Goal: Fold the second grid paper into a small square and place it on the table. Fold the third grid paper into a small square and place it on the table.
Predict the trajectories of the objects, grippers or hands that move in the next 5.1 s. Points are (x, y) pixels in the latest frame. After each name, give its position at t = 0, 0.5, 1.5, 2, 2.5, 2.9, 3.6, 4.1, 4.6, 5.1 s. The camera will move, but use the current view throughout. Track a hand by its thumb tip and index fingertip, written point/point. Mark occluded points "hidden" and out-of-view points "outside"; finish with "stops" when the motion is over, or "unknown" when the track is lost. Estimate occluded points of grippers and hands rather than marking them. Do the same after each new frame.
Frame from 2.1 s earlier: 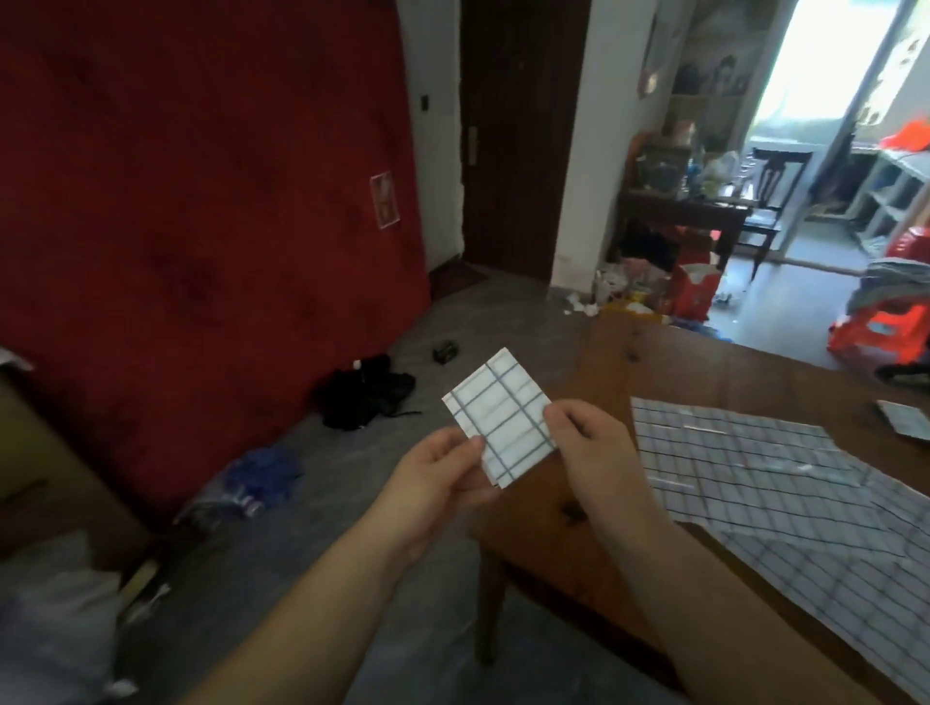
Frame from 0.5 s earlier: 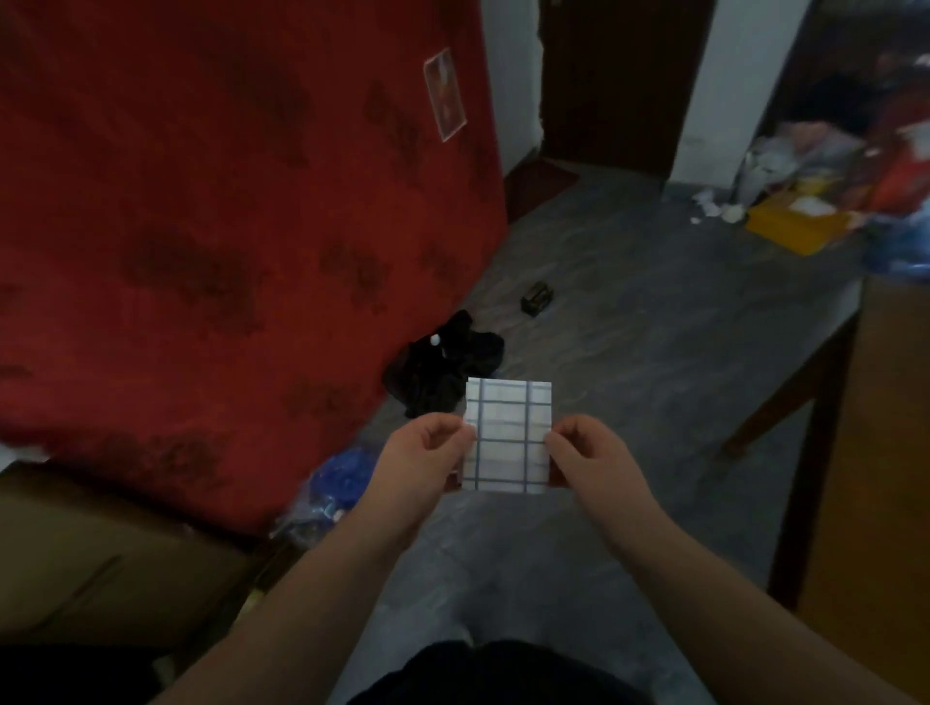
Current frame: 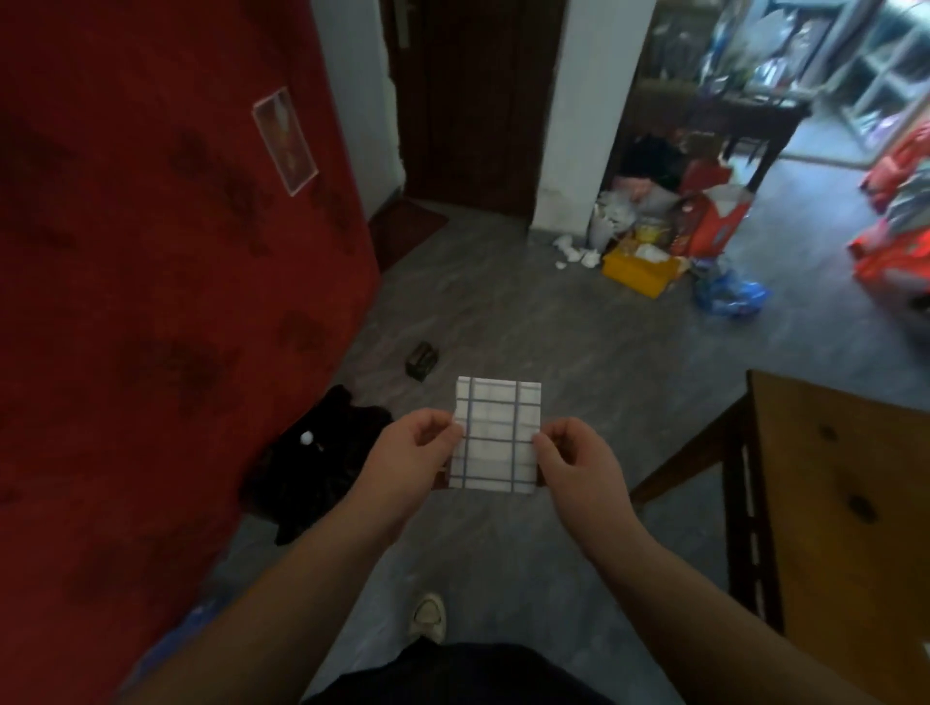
small folded grid paper: (496, 435) (580, 277) (807, 177) outside outside outside outside outside stops
left hand: (459, 428)/(466, 432) (556, 260)/(559, 267) (800, 150)/(802, 154) outside outside outside outside outside outside (719, 232)/(695, 244)
right hand: (537, 436)/(534, 444) (615, 267)/(608, 271) (832, 172)/(822, 176) outside outside outside outside outside (905, 321)/(888, 335) (702, 217)/(673, 216)

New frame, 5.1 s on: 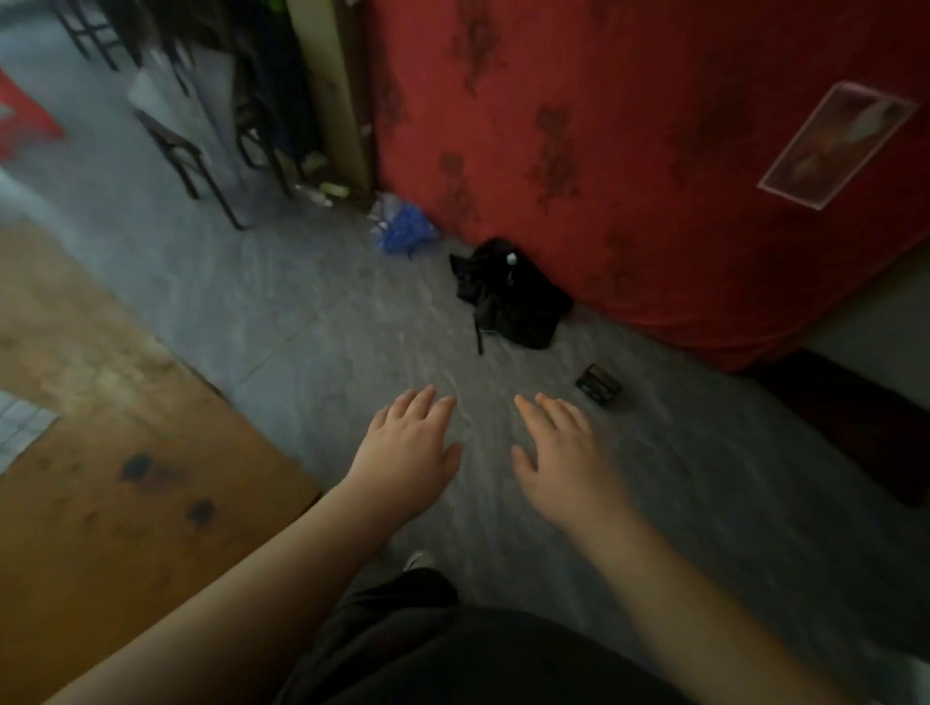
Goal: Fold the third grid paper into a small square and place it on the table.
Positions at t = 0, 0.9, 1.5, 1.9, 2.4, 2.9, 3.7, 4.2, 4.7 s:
white grid paper sheet: (20, 427) (20, 427) (20, 427) (20, 427) (20, 427) (20, 427) (20, 427) (20, 427) outside
left hand: (463, 437)/(452, 386) (402, 175)/(388, 159) (274, 85)/(247, 79) (167, 74)/(136, 72) (8, 62)/outside outside outside outside outside
right hand: (514, 445)/(523, 392) (443, 166)/(445, 145) (297, 66)/(284, 51) (186, 55)/(167, 43) (25, 38)/(1, 29) outside outside outside outside

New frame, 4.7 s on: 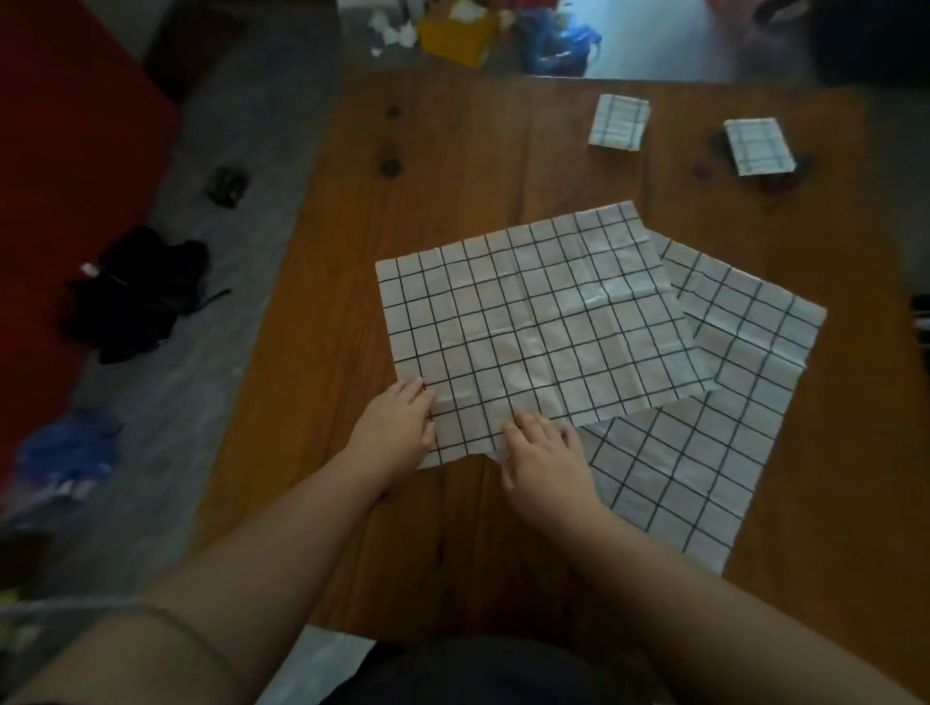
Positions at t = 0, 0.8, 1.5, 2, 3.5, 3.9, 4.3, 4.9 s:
white grid paper sheet: (535, 327) (441, 439) (440, 465) (444, 492) (458, 469) (454, 469) (456, 465) (451, 459)
left hand: (434, 417)/(434, 380) (432, 651)/(447, 587) (341, 650)/(354, 577) (310, 648)/(323, 642) (380, 401)/(382, 363) (379, 508)/(397, 485) (409, 556)/(420, 530) (400, 531)/(407, 525)
right hand: (501, 455)/(505, 411) (466, 644)/(473, 573) (472, 693)/(476, 624) (507, 699)/(493, 678) (537, 410)/(543, 389) (517, 523)/(512, 506) (492, 563)/(487, 551) (483, 561)/(486, 537)

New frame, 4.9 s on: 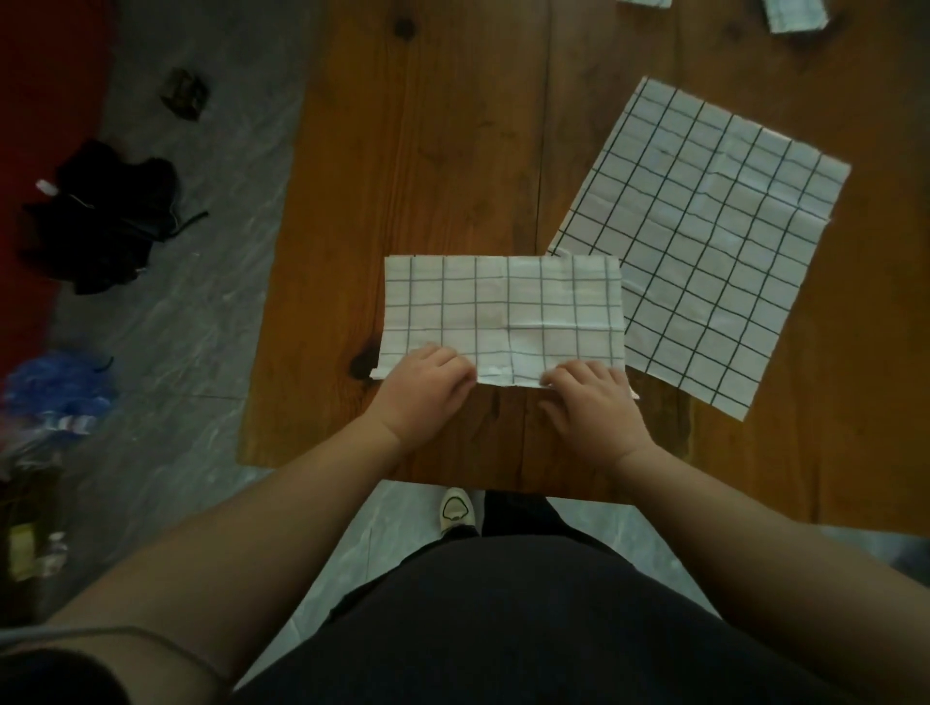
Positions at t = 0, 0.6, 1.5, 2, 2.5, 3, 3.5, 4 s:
white grid paper sheet: (503, 320) (499, 423) hidden hidden hidden hidden hidden hidden
right hand: (546, 402)/(544, 384) (557, 384)/(551, 381) unknown

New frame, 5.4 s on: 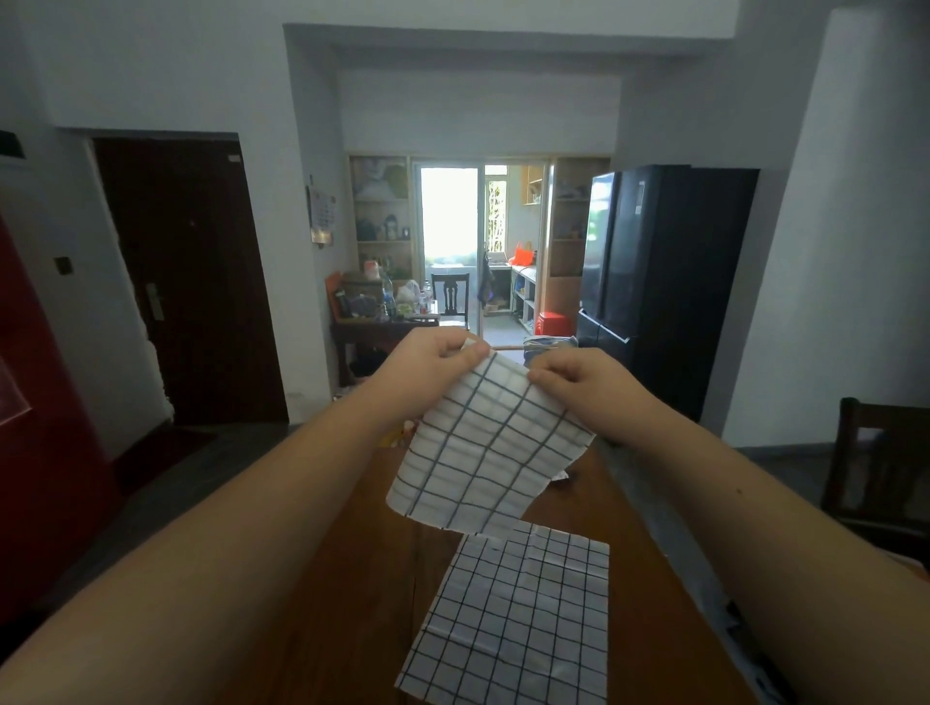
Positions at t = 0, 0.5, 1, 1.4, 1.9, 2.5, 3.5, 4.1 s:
white grid paper sheet: (487, 443) (468, 452) (455, 465) (456, 478) (435, 474) (448, 449) (432, 474) (483, 440)
left hand: (481, 342)/(491, 353) (451, 351)/(457, 354) (461, 370)/(467, 372) (409, 371)/(420, 376) (427, 387)/(426, 410) (413, 397)/(423, 419) (436, 374)/(432, 404) (386, 431)/(398, 454)
right hand: (530, 369)/(521, 385) (547, 383)/(542, 397) (469, 378)/(469, 383) (466, 382)/(460, 393) (444, 381)/(442, 382) (460, 328)/(455, 334) (435, 366)/(429, 370) (515, 317)/(505, 330)

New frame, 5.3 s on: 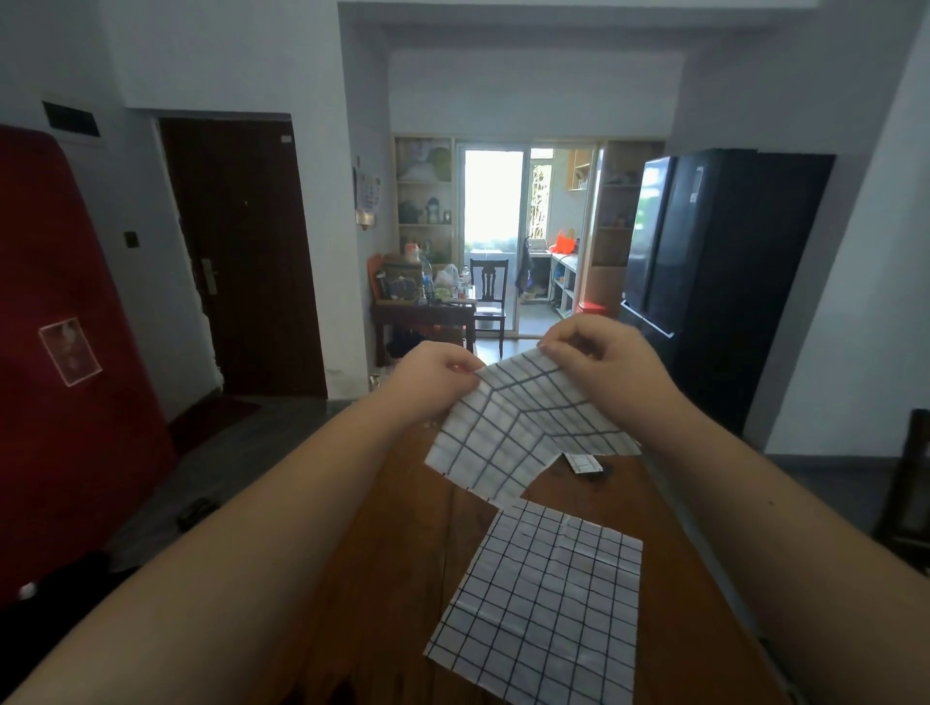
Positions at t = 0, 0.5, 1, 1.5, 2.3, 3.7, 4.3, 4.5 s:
white grid paper sheet: (520, 422) (500, 433) (504, 453) (515, 447) (517, 464) (470, 410) (492, 439) (513, 458)
left hand: (475, 376)/(489, 375) (470, 377)/(495, 379) (466, 368)/(487, 372) (478, 394)/(485, 398) (466, 404)/(472, 410) (462, 317)/(461, 325) (503, 364)/(495, 370) (517, 375)/(514, 381)
right hand: (547, 344)/(541, 346) (531, 380)/(523, 380) (504, 387)/(500, 400) (511, 380)/(500, 389) (523, 382)/(517, 412) (523, 428)/(527, 450) (523, 402)/(509, 402) (514, 373)/(510, 405)

